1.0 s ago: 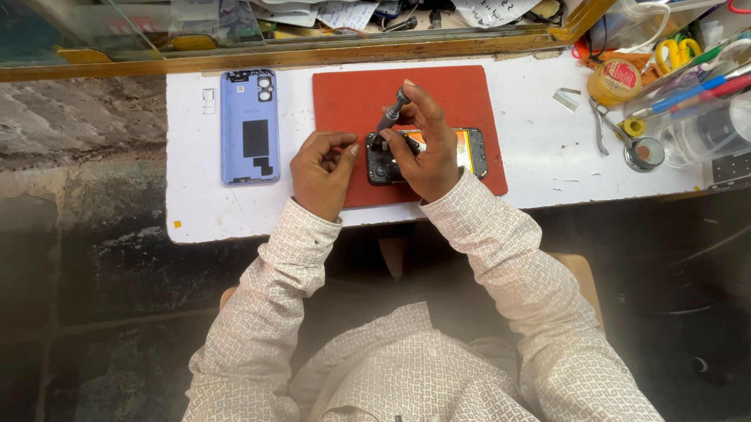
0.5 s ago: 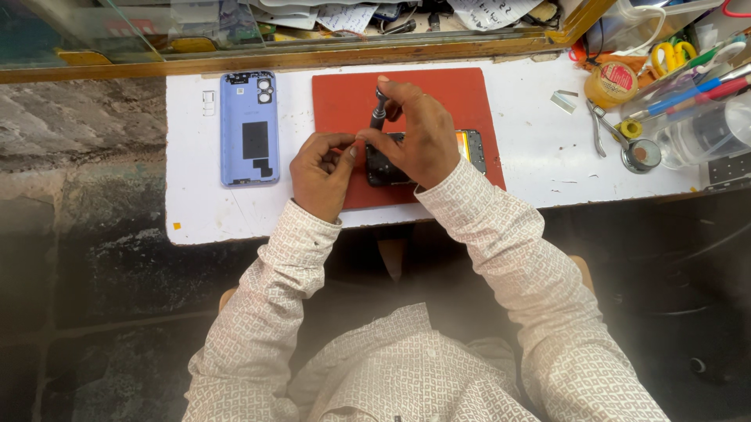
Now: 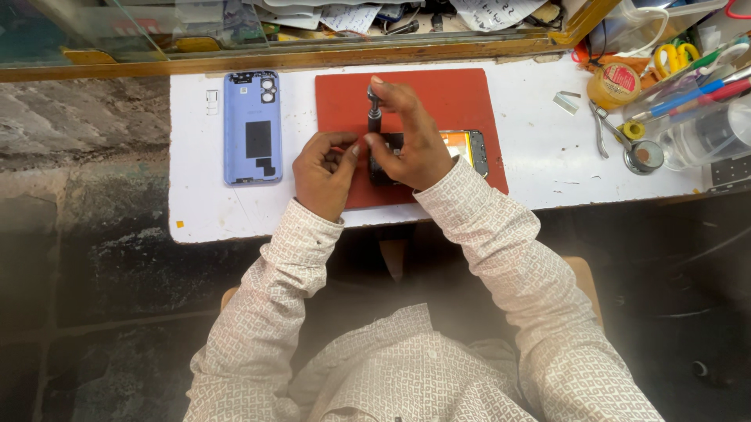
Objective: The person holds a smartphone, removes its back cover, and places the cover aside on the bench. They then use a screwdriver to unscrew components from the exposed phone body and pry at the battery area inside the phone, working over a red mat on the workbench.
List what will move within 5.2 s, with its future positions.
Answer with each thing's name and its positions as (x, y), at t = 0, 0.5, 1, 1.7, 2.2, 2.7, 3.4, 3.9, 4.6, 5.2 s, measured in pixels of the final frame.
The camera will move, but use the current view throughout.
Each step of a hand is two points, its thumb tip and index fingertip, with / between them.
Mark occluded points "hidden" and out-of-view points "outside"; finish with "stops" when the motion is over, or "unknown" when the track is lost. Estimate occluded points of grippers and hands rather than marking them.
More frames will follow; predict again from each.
gray precision screwdriver: (374, 114) (376, 116) (379, 117) (378, 116) (377, 116) (379, 121) (389, 116) (399, 100) (390, 105) (386, 109)
left hand: (357, 147)/(355, 140) (356, 146)/(354, 141) (355, 147)/(355, 141) (355, 146)/(355, 141) (355, 147)/(355, 142) (356, 147)/(356, 141) (370, 158)/(366, 151) stops
right hand: (374, 135)/(377, 84) (380, 133)/(377, 90) (381, 136)/(384, 92) (384, 131)/(383, 89) (375, 137)/(383, 83) (382, 133)/(384, 95) (387, 131)/(411, 84) (394, 113)/(421, 69) (386, 116)/(406, 74) (374, 122)/(396, 82)

